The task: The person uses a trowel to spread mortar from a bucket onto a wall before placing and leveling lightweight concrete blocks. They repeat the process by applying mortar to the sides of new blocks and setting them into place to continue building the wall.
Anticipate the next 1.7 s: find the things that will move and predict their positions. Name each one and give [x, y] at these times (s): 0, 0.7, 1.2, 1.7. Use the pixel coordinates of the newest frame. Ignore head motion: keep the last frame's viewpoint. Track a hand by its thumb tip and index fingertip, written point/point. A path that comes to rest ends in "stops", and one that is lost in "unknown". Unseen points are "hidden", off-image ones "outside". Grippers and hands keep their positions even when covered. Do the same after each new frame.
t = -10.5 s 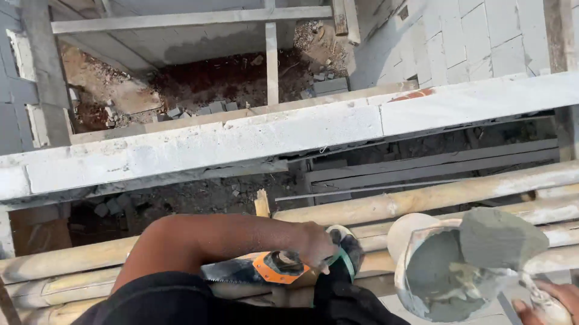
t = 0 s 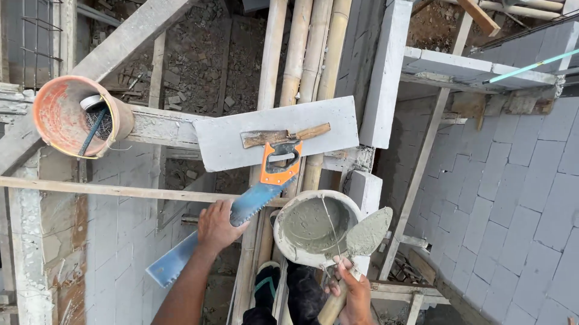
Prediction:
hand saw with orange handle: [231, 217] [281, 148] [284, 151] [266, 137]
mortar bucket with wire handle: [317, 228] [311, 207] [308, 195] [297, 171]
pointed mortar trowel: [360, 248] [356, 232] [354, 222] [333, 190]
flat metal tool with wooden handle: [285, 135] [285, 135] [284, 139] [264, 127]
left hand: [245, 227]/[231, 205] [293, 150]/[296, 125] [291, 150]/[293, 136] [273, 140]/[273, 128]

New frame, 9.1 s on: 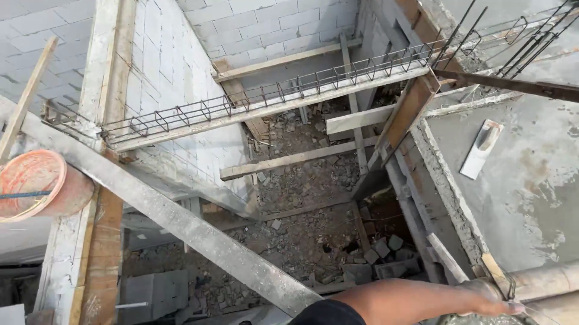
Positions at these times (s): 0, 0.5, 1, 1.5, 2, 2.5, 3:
left hand: [523, 307]/[497, 292] [501, 293]/[480, 293] [496, 294]/[477, 300] [491, 289]/[486, 296] [491, 288]/[486, 295] [489, 287]/[482, 289] [490, 285]/[481, 289]

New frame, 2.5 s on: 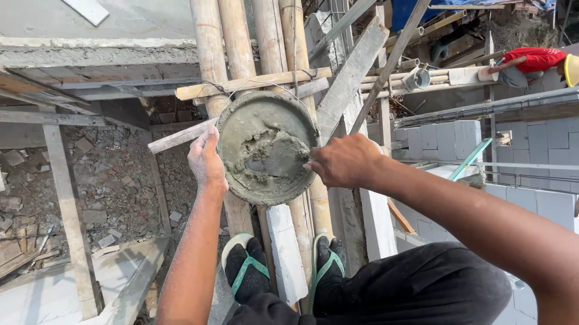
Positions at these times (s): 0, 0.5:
right hand: [307, 164]/[323, 163] [307, 176]/[316, 180]

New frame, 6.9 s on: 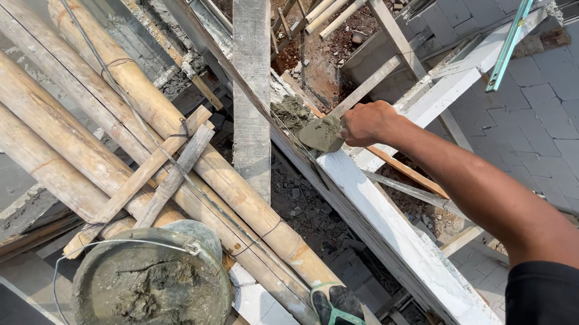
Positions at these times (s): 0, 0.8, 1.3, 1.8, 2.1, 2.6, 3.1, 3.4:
pointed mortar trowel: [327, 134] [363, 117] [129, 305] [114, 312] [116, 319] outside outside outside
right hand: [343, 129]/[358, 129] [385, 139]/[396, 131] [186, 314]/[179, 296] [156, 322]/[155, 300] outside/[163, 315] outside outside outside

